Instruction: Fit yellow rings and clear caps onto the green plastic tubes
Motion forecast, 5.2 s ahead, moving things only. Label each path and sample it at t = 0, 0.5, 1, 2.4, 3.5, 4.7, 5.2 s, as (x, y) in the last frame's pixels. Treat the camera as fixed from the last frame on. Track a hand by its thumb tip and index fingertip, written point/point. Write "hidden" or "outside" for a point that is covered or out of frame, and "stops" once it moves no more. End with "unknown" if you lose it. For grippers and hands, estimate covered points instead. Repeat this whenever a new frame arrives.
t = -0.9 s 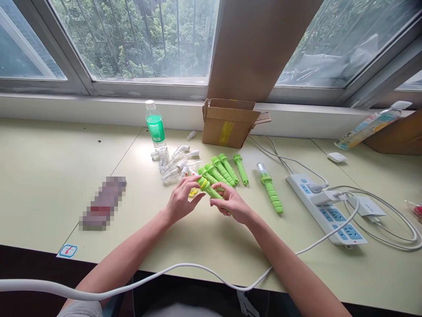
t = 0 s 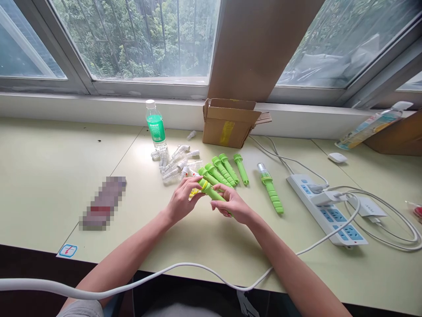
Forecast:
right hand: (211, 203)/(212, 193) (215, 194)/(209, 201) (212, 197)/(212, 193) (213, 195)/(212, 203) (212, 197)/(211, 195) (211, 200)/(210, 196) (214, 194)/(212, 204)

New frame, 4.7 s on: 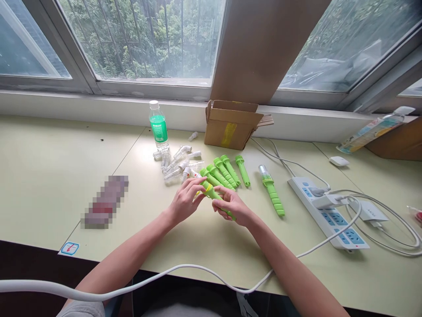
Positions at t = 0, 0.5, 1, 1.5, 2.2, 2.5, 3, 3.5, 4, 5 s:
left hand: (205, 195)/(206, 192) (205, 196)/(206, 192) (203, 194)/(205, 192) (203, 193)/(205, 191) (203, 193)/(204, 191) (206, 196)/(205, 192) (204, 195)/(205, 192) (206, 196)/(204, 195) (200, 191)/(199, 192) (187, 181)/(186, 179)
right hand: (212, 201)/(212, 197) (216, 195)/(214, 205) (216, 196)/(214, 197) (211, 202)/(213, 196) (214, 198)/(215, 196) (218, 193)/(216, 205) (218, 192)/(213, 203) (213, 198)/(212, 201) (218, 190)/(214, 197) (220, 189)/(217, 196)

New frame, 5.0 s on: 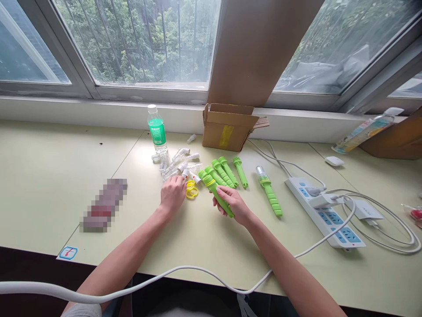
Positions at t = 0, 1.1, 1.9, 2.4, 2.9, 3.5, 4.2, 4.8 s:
green plastic tube: (218, 195) (217, 194) (213, 193) (213, 195) (213, 197) (214, 195) (210, 197) (211, 198)
yellow ring: (210, 183) (209, 183) (205, 187) (204, 190) (207, 190) (208, 187) (203, 192) (204, 193)
white insert with red button: (185, 174) (181, 176) (192, 180) (194, 183) (197, 181) (199, 178) (194, 184) (194, 187)
clear plastic cap: hidden hidden hidden hidden hidden (166, 177) (169, 178) (187, 183)
left hand: (185, 183)/(184, 181) (182, 179)/(182, 173) (186, 183)/(184, 175) (192, 183)/(186, 174) (181, 176)/(180, 172) (174, 182)/(174, 175) (176, 174)/(176, 177) (195, 184)/(187, 177)
right hand: (217, 190)/(215, 198) (216, 190)/(214, 198) (210, 197)/(206, 192) (208, 202)/(207, 193) (209, 200)/(210, 201) (210, 197)/(211, 199) (206, 202)/(207, 202) (206, 205)/(208, 200)

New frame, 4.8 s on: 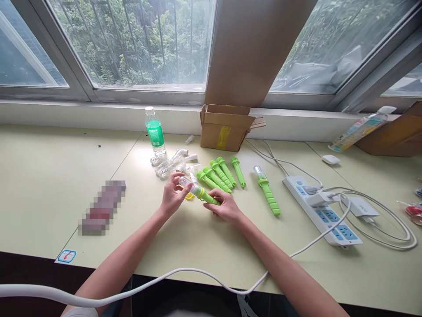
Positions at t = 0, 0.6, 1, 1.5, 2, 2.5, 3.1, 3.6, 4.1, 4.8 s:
green plastic tube: (209, 198) (210, 198) (210, 198) (211, 200) (213, 203) (209, 197) (205, 199) (200, 206) (202, 201) (195, 210)
yellow ring: (202, 194) (200, 191) (200, 191) (202, 192) (202, 192) (199, 192) (196, 193) (190, 200) (191, 193) (186, 201)
white insert with red button: (192, 188) (191, 186) (191, 186) (192, 185) (193, 185) (189, 189) (186, 188) (182, 193) (183, 189) (177, 193)
clear plastic cap: (185, 183) (186, 182) (186, 182) (187, 181) (188, 180) (185, 187) (182, 185) (180, 191) (180, 187) (176, 191)
left hand: (193, 184)/(185, 177) (190, 183)/(186, 176) (190, 184)/(186, 176) (192, 183)/(188, 175) (192, 184)/(189, 175) (189, 180)/(187, 177) (185, 177)/(182, 171) (184, 181)/(180, 173) (184, 176)/(179, 172) (176, 171)/(177, 170)
right hand: (204, 205)/(207, 200) (206, 201)/(207, 200) (208, 199)/(207, 201) (208, 200)/(207, 200) (211, 198)/(207, 206) (207, 201)/(203, 193) (201, 203)/(198, 200) (196, 208)/(192, 209) (200, 204)/(197, 194) (191, 211)/(187, 201)

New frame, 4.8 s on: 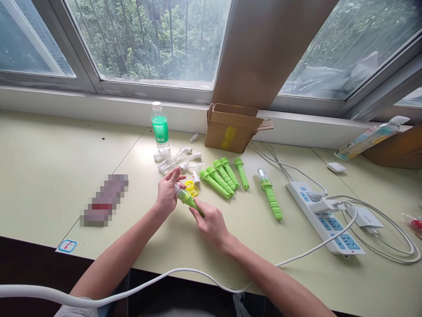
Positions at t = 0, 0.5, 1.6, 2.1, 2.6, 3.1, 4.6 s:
green plastic tube: (196, 209) (196, 216) (195, 212) (237, 184) (258, 188) (257, 188) (258, 185)
white insert with red button: (180, 191) (179, 190) (179, 191) (228, 164) (253, 171) stops
clear plastic cap: (179, 189) (177, 187) (176, 186) (226, 160) (251, 168) stops
left hand: (180, 169)/(181, 168) (178, 170)/(184, 165) (167, 163)/(181, 175) (189, 177)/(186, 172) (193, 190)/(192, 187) (194, 193)/(192, 187) (193, 188)/(197, 181)
right hand: (193, 210)/(189, 200) (193, 207)/(189, 216) (193, 210)/(191, 218) (234, 186)/(236, 180) (255, 189)/(256, 189) (254, 192)/(257, 193) (247, 188)/(248, 189)

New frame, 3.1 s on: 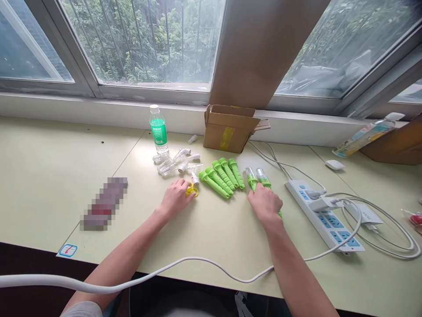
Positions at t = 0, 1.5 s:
right hand: (253, 192)/(257, 193) (246, 188)/(248, 188)

